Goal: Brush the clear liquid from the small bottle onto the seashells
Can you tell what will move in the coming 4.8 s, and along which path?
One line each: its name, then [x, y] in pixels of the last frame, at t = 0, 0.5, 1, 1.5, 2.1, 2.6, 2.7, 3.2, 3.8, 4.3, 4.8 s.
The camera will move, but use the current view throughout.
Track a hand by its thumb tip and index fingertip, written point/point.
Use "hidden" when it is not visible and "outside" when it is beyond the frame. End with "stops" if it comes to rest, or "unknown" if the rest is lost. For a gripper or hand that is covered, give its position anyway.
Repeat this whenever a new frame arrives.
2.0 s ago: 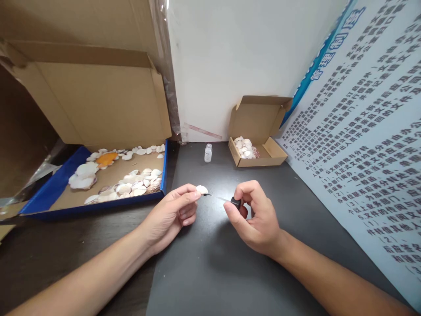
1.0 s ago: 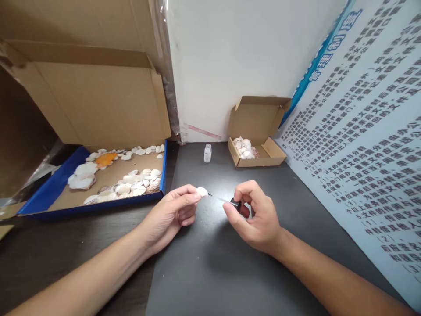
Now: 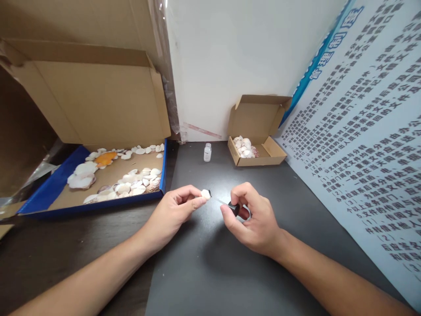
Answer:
small white seashell: [205, 194] [209, 199] [208, 197] [210, 202] [207, 197] [208, 199] [206, 195] [210, 202] [208, 199] [208, 201] [201, 190]
left hand: [207, 197]/[203, 205] [210, 203]/[207, 211] [210, 203]/[208, 209] [212, 208]/[212, 213] [205, 202]/[205, 208] [207, 204]/[206, 209] [204, 202]/[205, 206] [210, 207]/[209, 212] [207, 206]/[208, 209] [206, 206]/[209, 210] [201, 197]/[201, 201]
right hand: [223, 208]/[235, 209] [224, 207]/[236, 209] [226, 208]/[238, 211] [227, 209]/[239, 212] [227, 204]/[240, 210] [229, 210]/[241, 215] [229, 211]/[241, 216] [230, 204]/[241, 210] [230, 206]/[240, 212] [230, 210]/[239, 213] [231, 205]/[238, 209]

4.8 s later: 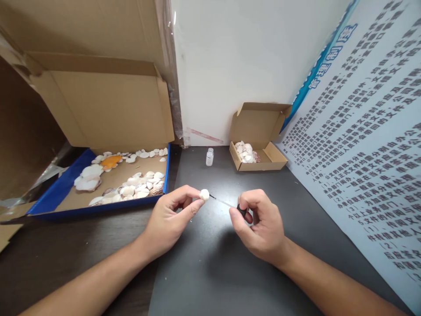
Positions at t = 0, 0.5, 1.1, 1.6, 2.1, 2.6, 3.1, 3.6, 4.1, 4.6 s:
black bottle cap with brush: [240, 210] [237, 211] [234, 208] [233, 204] [232, 205] [232, 204] [234, 203] [232, 208] [233, 208] [234, 205]
left hand: [205, 201]/[204, 205] [207, 200]/[202, 207] [207, 196]/[200, 202] [202, 194]/[195, 203] [204, 194]/[198, 204] [204, 194]/[196, 203] [204, 194]/[197, 203] [205, 196]/[199, 204] [206, 195]/[200, 202] [208, 197]/[203, 205]
right hand: [233, 209]/[241, 213] [230, 212]/[239, 215] [229, 207]/[236, 210] [227, 203]/[234, 204] [224, 206]/[232, 206] [226, 206]/[234, 208] [227, 202]/[237, 206] [225, 209]/[233, 212] [226, 208]/[234, 213] [227, 205]/[236, 209]

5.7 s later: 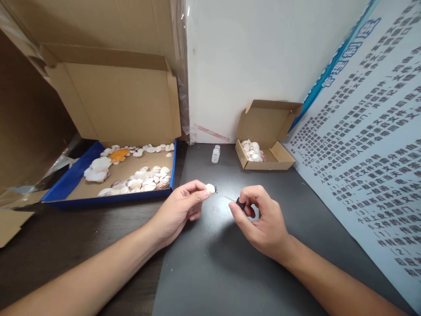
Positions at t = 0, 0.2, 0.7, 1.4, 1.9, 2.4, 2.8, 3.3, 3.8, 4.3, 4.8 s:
left hand: [213, 189]/[207, 198] [214, 191]/[208, 199] [214, 191]/[207, 199] [215, 192]/[207, 200] [215, 191]/[208, 199] [214, 191]/[208, 198] [214, 190]/[208, 199] [213, 192]/[207, 197] [216, 195]/[209, 201] stops

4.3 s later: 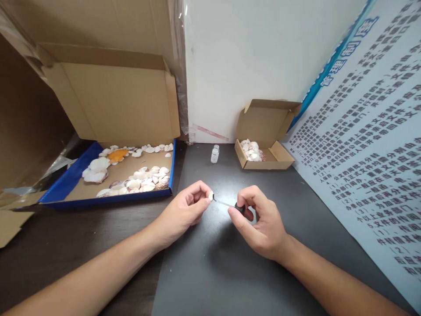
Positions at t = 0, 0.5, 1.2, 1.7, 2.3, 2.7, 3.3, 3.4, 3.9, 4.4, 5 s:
black bottle cap with brush: [238, 208] [240, 208] [240, 202] [241, 207] [240, 207] [243, 202] [245, 201] [247, 205] [245, 201] [242, 205] [241, 203]
right hand: [231, 209]/[240, 211] [232, 208]/[242, 210] [231, 204]/[241, 205] [233, 207]/[242, 208] [234, 207]/[244, 209] [236, 203]/[245, 206] [236, 202]/[247, 205] [236, 203]/[245, 207] [236, 202]/[246, 205] [233, 205]/[241, 207] [233, 206]/[244, 206]

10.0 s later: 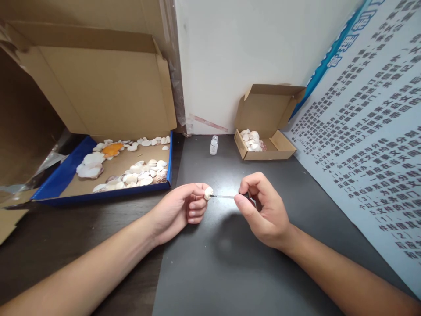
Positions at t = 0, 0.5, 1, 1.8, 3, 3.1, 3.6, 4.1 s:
small white seashell: [209, 193] [209, 186] [209, 183] [210, 186] [212, 188] [216, 195] [219, 205] hidden
black bottle cap with brush: [245, 197] [245, 193] [243, 194] [243, 195] [234, 187] [233, 186] [236, 176] [230, 173]
left hand: [207, 193]/[201, 199] [211, 190]/[209, 192] [211, 187]/[208, 189] [213, 190]/[206, 193] [215, 195]/[211, 194] [217, 201]/[214, 200] [222, 214]/[219, 211] [216, 201]/[210, 200]
right hand: [233, 198]/[241, 198] [235, 195]/[247, 195] [234, 195]/[247, 197] [234, 196]/[249, 197] [227, 188]/[243, 195] [226, 187]/[242, 195] [228, 177]/[242, 175] [225, 176]/[238, 177]

